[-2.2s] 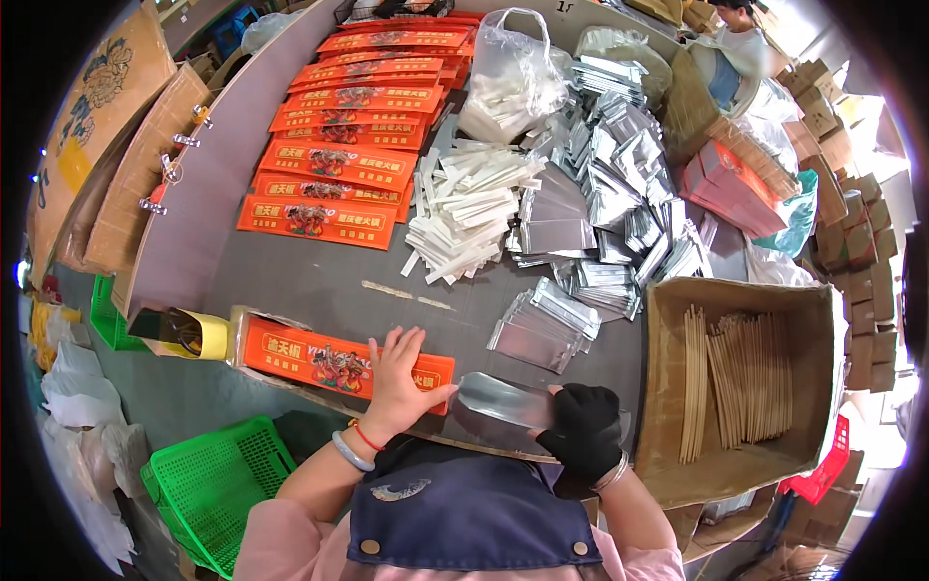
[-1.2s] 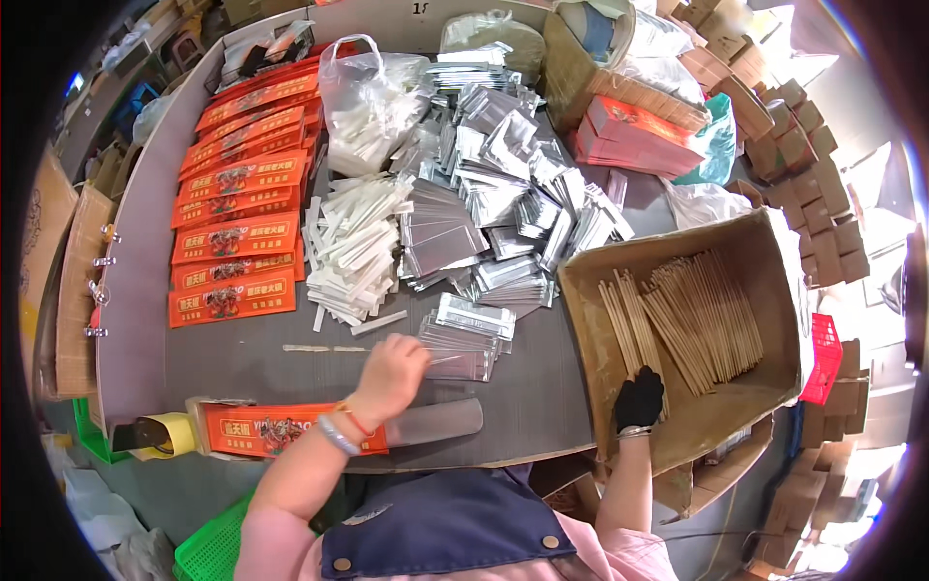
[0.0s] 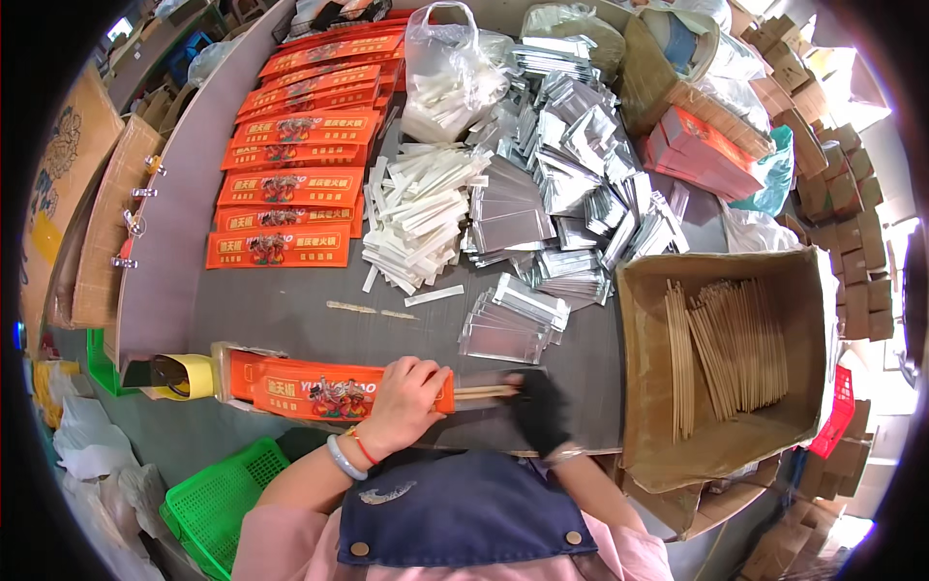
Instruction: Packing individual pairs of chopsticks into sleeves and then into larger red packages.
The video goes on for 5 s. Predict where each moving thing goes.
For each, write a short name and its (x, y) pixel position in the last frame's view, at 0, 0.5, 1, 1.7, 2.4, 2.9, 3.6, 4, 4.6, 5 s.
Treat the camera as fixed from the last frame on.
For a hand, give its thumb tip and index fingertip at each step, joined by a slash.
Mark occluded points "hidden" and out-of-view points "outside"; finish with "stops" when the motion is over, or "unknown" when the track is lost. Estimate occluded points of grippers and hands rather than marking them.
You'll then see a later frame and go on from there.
curved metal guide strip: (479, 392) (480, 371) (498, 406) (473, 396) (473, 396) (473, 396) (495, 395) (455, 395) (525, 390) (525, 390)
red printed sleeve: (353, 392) (308, 320) (266, 271) (266, 271) (266, 271) (266, 271) hidden hidden hidden hidden
red printed sleeve: hidden (322, 388) (322, 388) (322, 388) (331, 387) (344, 391) (266, 286) stops
pair of wooden chopsticks: hidden hidden hidden (667, 346) (528, 400) hidden hidden hidden hidden hidden
clear and silver packet: hidden hidden hidden (498, 342) (481, 388) hidden hidden hidden hidden hidden
white wrapped toothpick: (434, 295) (434, 295) (434, 295) (480, 329) (470, 387) hidden hidden hidden hidden hidden
left hand: (438, 415)/(446, 371) (386, 365)/(398, 348) (425, 398)/(389, 347) (462, 333)/(459, 329) (427, 421)/(429, 379) (444, 402)/(454, 362) (424, 401)/(386, 349) (409, 374)/(386, 324) (383, 294)/(383, 279) (388, 313)/(391, 305)
right hand: (491, 399)/(495, 382) (509, 410)/(523, 367) (516, 433)/(522, 389) (663, 383)/(672, 383) (545, 409)/(542, 392) (463, 402)/(471, 377) (508, 422)/(526, 378) (469, 399)/(484, 352) (706, 342)/(721, 351) (686, 333)/(695, 356)

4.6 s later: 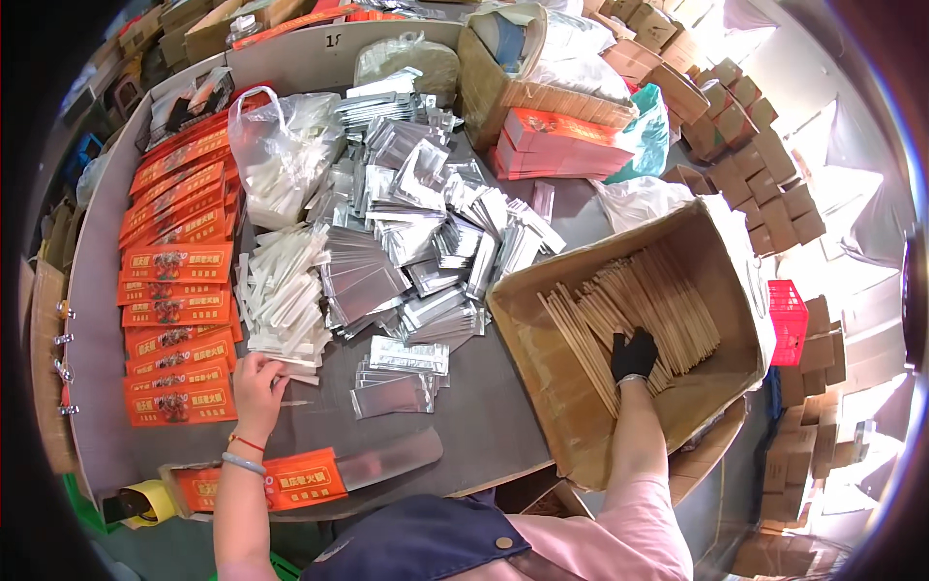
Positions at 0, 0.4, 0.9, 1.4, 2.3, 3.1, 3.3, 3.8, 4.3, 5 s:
curved metal guide strip: (386, 460) (386, 460) (386, 460) (386, 460) (386, 460) (396, 461) (354, 471) (391, 454) stops
red printed sleeve: (271, 482) (271, 482) (271, 482) (271, 482) (285, 478) (177, 393) stops
red printed sleeve: hidden hidden hidden hidden hidden (256, 482) (256, 482) (256, 482) (256, 482) (277, 481)
pair of wooden chopsticks: hidden hidden (551, 361) (528, 369) (383, 445) hidden hidden hidden hidden hidden
pair of wooden chopsticks: hidden hidden hidden hidden hidden hidden hidden (557, 364) (536, 377) (393, 442)
clear and silver packet: hidden hidden (398, 393) (397, 419) hidden hidden hidden hidden hidden hidden
white wrapped toothpick: hidden hidden (376, 404) (386, 425) hidden hidden hidden hidden hidden hidden
white wrapped toothpick: hidden hidden hidden hidden (306, 401) (306, 401) (306, 401) (362, 404) (386, 432) hidden
left hand: (282, 381)/(277, 368) (291, 399)/(291, 391) (369, 414)/(361, 405) (371, 441)/(359, 433) (366, 475)/(360, 436) (349, 470)/(300, 431) (347, 472)/(304, 431) (351, 410)/(345, 404) (382, 454)/(373, 440) (369, 486)/(357, 444)
right hand: (618, 328)/(640, 329) (592, 327)/(611, 344) (557, 405)/(566, 400) (550, 412)/(557, 406) (394, 465)/(388, 443) (433, 475)/(433, 432) (380, 489)/(374, 446) (571, 409)/(578, 404) (559, 419)/(567, 414) (435, 439)/(430, 424)

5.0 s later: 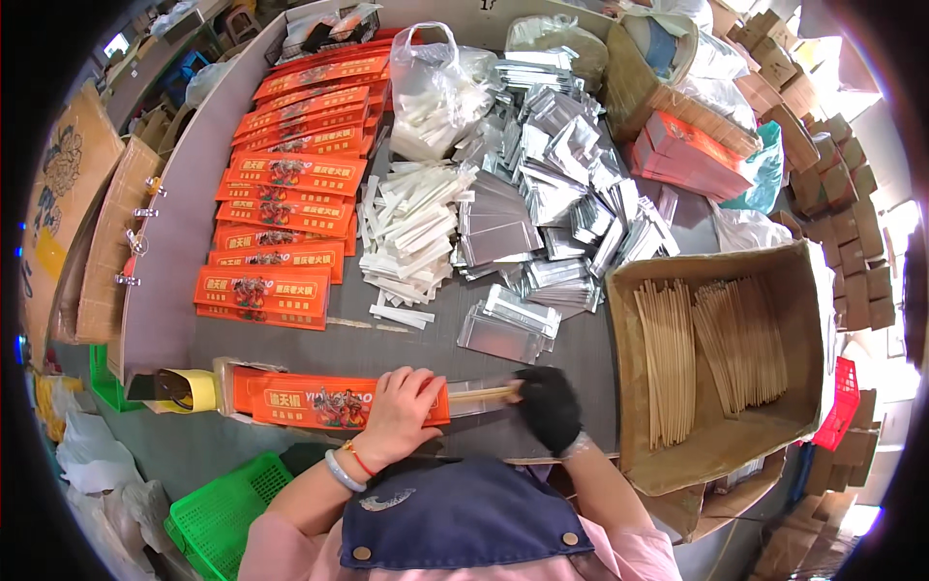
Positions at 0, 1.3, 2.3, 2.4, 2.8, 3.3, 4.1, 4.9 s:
curved metal guide strip: (479, 398) (459, 391) (472, 405) (472, 405) (472, 405) (472, 405) (503, 379) (482, 413)
red printed sleeve: (348, 401) (262, 295) (262, 295) (262, 295) (262, 295) (262, 295) (262, 295) hidden
red printed sleeve: hidden (325, 398) (325, 398) (325, 398) (325, 398) (331, 398) (321, 340) (257, 337)
pair of wooden chopsticks: hidden hidden hidden hidden (642, 357) (513, 412) hidden hidden
clear and silver packet: hidden hidden hidden hidden (501, 345) (480, 399) hidden hidden
white wrapped toothpick: hidden hidden (423, 334) (434, 340) (487, 344) (460, 400) hidden hidden
left hand: (439, 431)/(445, 385) (422, 413)/(385, 357) (412, 334)/(410, 331) (436, 341)/(433, 338) (480, 351)/(484, 333) (431, 429)/(431, 389) (394, 382)/(396, 360) (434, 411)/(393, 356)
right hand: (518, 402)/(519, 385) (481, 423)/(492, 385) (649, 397)/(663, 394) (651, 401)/(662, 398) (646, 407)/(654, 400) (549, 416)/(545, 399) (516, 414)/(536, 371) (487, 439)/(496, 395)

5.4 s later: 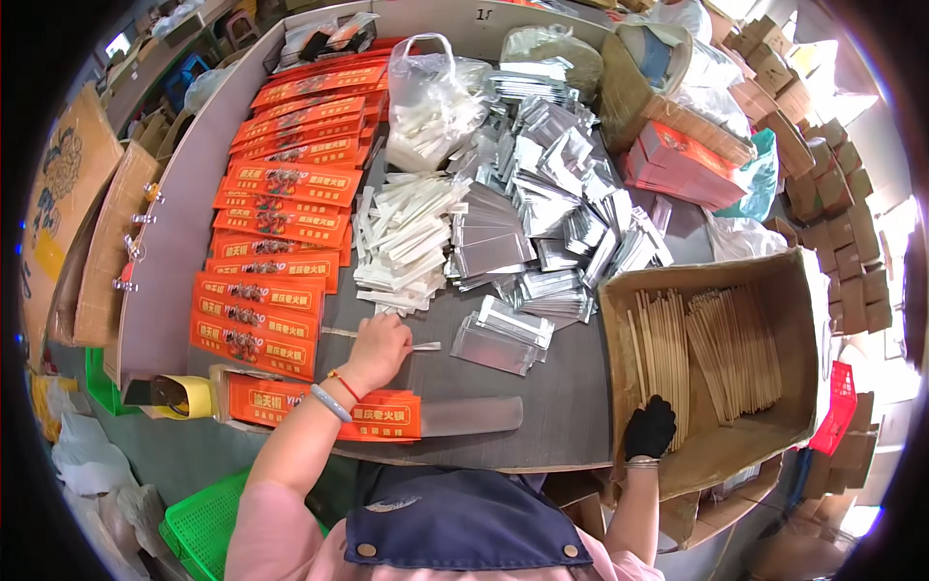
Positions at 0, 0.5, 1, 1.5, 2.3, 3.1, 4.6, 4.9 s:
curved metal guide strip: (466, 417) (466, 417) (466, 417) (466, 417) (471, 411) (488, 420) (472, 417) (472, 417)
red printed sleeve: (319, 407) (319, 407) (319, 407) (325, 407) (329, 402) (256, 287) stops
pair of wooden chopsticks: (642, 363) (629, 364) (570, 350) (540, 420) hidden hidden hidden hidden
pair of wooden chopsticks: hidden hidden hidden hidden hidden hidden (641, 360) (707, 391)
clear and silver packet: hidden (496, 359) (498, 411) (498, 411) hidden hidden hidden hidden
white wrapped toothpick: (420, 346) (470, 379) (474, 373) (473, 411) hidden hidden hidden hidden
left hand: (411, 351)/(409, 345) (465, 376)/(465, 359) (457, 373)/(453, 368) (432, 432)/(429, 397) (423, 425)/(433, 407) (419, 421)/(381, 370) (473, 356)/(474, 346) (469, 361)/(467, 343)
right hand: (637, 406)/(648, 402) (634, 411)/(646, 407) (606, 400)/(605, 387) (574, 424)/(572, 411) (481, 432)/(495, 390) (508, 446)/(519, 402) (642, 411)/(653, 407) (666, 399)/(665, 394)

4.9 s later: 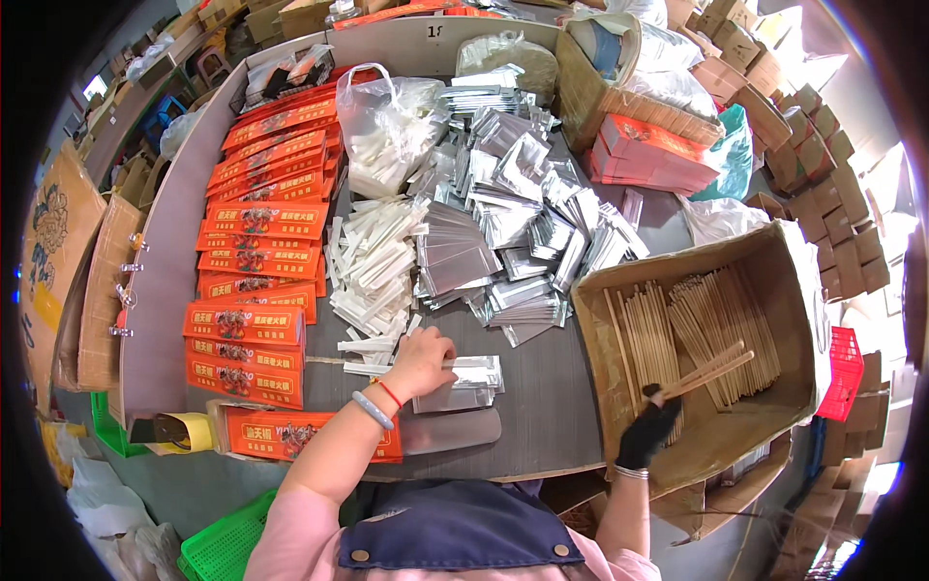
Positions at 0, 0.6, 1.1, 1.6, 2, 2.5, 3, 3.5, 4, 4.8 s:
curved metal guide strip: (447, 431) (447, 431) (447, 431) (454, 424) (471, 419) (421, 433) (451, 428) stops
red printed sleeve: (308, 434) (308, 434) (329, 436) (321, 425) (241, 352) stops
red printed sleeve: hidden hidden hidden hidden (308, 433) (308, 433) (308, 433) (308, 433) (308, 433) (332, 429)
pair of wooden chopsticks: (697, 379) (504, 382) (453, 419) hidden hidden hidden hidden hidden hidden hidden
pair of wooden chopsticks: hidden hidden hidden hidden hidden hidden hidden (664, 341) (541, 359) hidden
clear and silver packet: (453, 395) (448, 423) (438, 429) hidden hidden hidden hidden hidden hidden hidden
clear and silver packet: hidden (421, 368) (421, 368) (421, 368) (421, 368) (421, 368) (421, 368) (446, 356) (445, 400) hidden
left hand: (452, 375)/(448, 358) (435, 435)/(429, 415) (422, 455)/(418, 411) (413, 442)/(421, 419) (397, 432)/(360, 393) (386, 408)/(368, 376) (363, 365)/(360, 364) (414, 366)/(411, 361) (439, 421)/(432, 401) (428, 447)/(434, 404)
right hand: (654, 392)/(653, 388) (553, 407)/(546, 389) (506, 421)/(505, 407) (472, 448)/(475, 405) (495, 442)/(507, 402) (445, 446)/(450, 402) (639, 402)/(650, 401) (655, 401)/(662, 397) (592, 394)/(591, 385) (440, 450)/(447, 417)

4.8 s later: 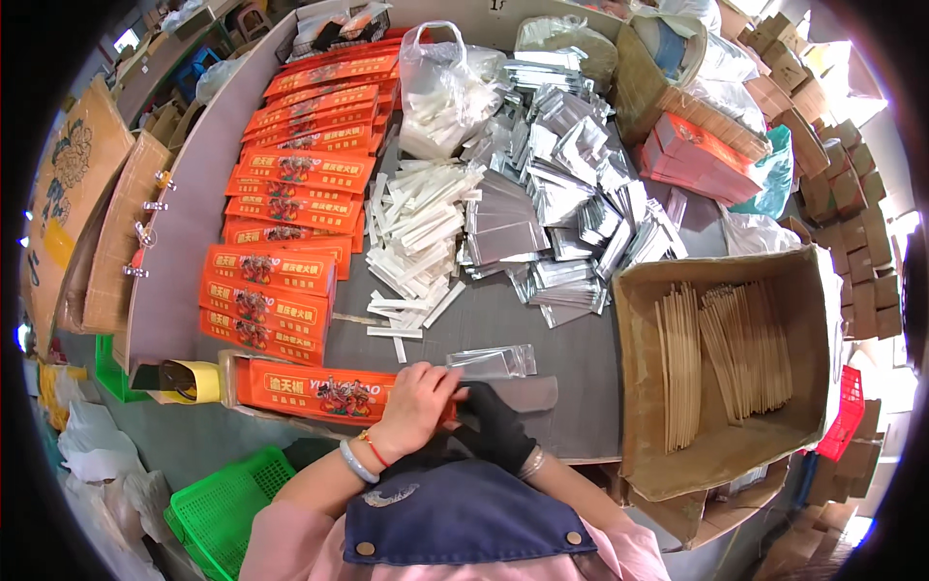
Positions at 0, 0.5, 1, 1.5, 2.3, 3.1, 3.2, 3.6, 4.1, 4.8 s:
curved metal guide strip: (520, 394) (507, 388) (437, 410) (477, 406) (477, 406) (477, 406) (477, 406) (477, 406) (475, 402) (457, 414)
red printed sleeve: (351, 394) (260, 297) (260, 297) (260, 297) (260, 297) (260, 297) (260, 297) (260, 297) (260, 297) hidden
red printed sleeve: hidden (325, 396) (325, 396) (325, 396) (325, 396) (333, 399) (341, 399) (350, 397) (330, 384) (259, 304)
pair of wooden chopsticks: hidden hidden hidden hidden (645, 361) (502, 410) (476, 405) (474, 407) hidden hidden
clear and silver packet: hidden hidden hidden (493, 366) (505, 357) (469, 407) (465, 409) hidden hidden hidden
white wrapped toothpick: (443, 305) (443, 305) (443, 305) (464, 324) hidden hidden hidden hidden hidden hidden
left hand: (449, 421)/(462, 378) (400, 387)/(379, 340) (421, 407)/(393, 359) (444, 336)/(439, 332) (477, 368)/(478, 350) (428, 437)/(433, 391) (437, 433)/(442, 386) (447, 421)/(452, 377) (427, 408)/(435, 398) (423, 406)/(390, 358)
right hand: (462, 426)/(473, 393) (524, 420)/(546, 381) (451, 438)/(463, 399) (659, 404)/(671, 400) (648, 406)/(654, 401) (513, 420)/(509, 402) (496, 417)/(490, 398) (502, 407)/(506, 387) (489, 424)/(498, 383) (458, 437)/(469, 393)

